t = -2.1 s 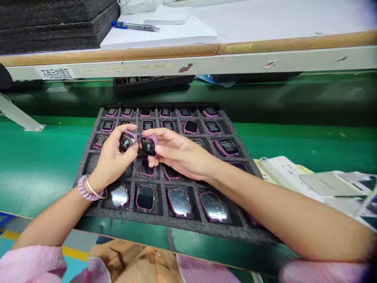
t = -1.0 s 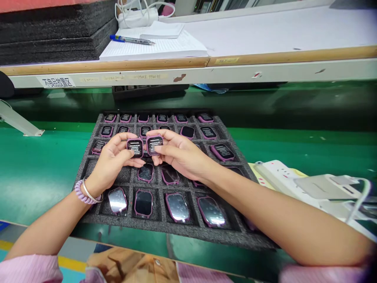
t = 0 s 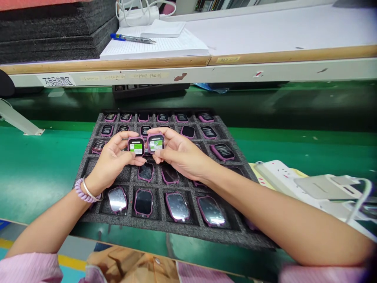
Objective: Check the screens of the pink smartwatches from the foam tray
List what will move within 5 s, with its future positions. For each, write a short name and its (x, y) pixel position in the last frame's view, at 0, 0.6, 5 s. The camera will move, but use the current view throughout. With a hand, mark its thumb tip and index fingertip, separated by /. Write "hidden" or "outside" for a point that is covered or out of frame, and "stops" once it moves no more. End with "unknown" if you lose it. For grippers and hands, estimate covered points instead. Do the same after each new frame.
right hand: (153, 156)/(148, 134) (150, 147)/(150, 136) unknown

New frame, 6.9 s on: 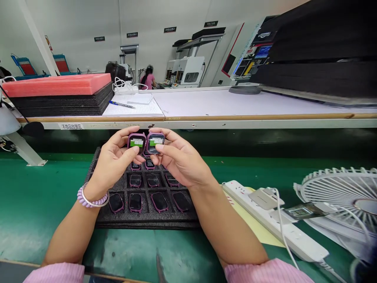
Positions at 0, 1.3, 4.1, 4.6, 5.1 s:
pink smartwatch: (137, 142) (134, 143) hidden hidden (118, 136)
right hand: (152, 148)/(150, 132) (153, 157)/(147, 133) (153, 156)/(146, 132) (153, 156)/(146, 132) (155, 154)/(150, 129)

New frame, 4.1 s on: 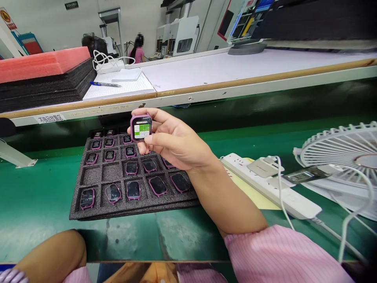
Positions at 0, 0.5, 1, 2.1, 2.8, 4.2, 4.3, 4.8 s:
pink smartwatch: hidden hidden (94, 124) (118, 130) (122, 132) (107, 93) (100, 76) (73, 31)
pink smartwatch: (141, 127) (141, 128) (145, 123) (143, 128) (145, 129) (134, 88) (131, 68) (127, 18)
right hand: (143, 142)/(132, 114) (142, 142)/(131, 115) (145, 140)/(136, 110) (138, 138)/(134, 116) (137, 132)/(136, 118) (134, 70)/(126, 71) (131, 48)/(121, 49) (123, 45)/outside

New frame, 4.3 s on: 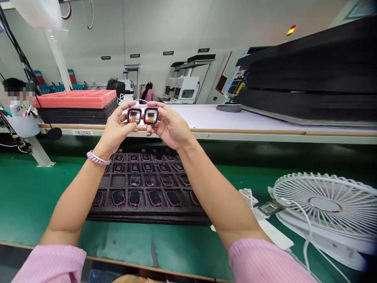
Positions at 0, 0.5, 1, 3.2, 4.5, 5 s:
pink smartwatch: (134, 116) (134, 105) (134, 143) (26, 130) hidden hidden
pink smartwatch: (151, 116) (155, 105) (150, 142) (114, 169) (100, 178) (100, 178)
white power strip: (263, 224) (263, 224) (263, 224) (263, 224) hidden (272, 215)
left hand: (140, 128)/(136, 104) (148, 114)/(136, 89) (144, 150)/(137, 133) (38, 135)/(7, 118) unknown
right hand: (153, 109)/(147, 106) (153, 115)/(149, 91) (150, 148)/(145, 133) (108, 173)/(109, 163) unknown

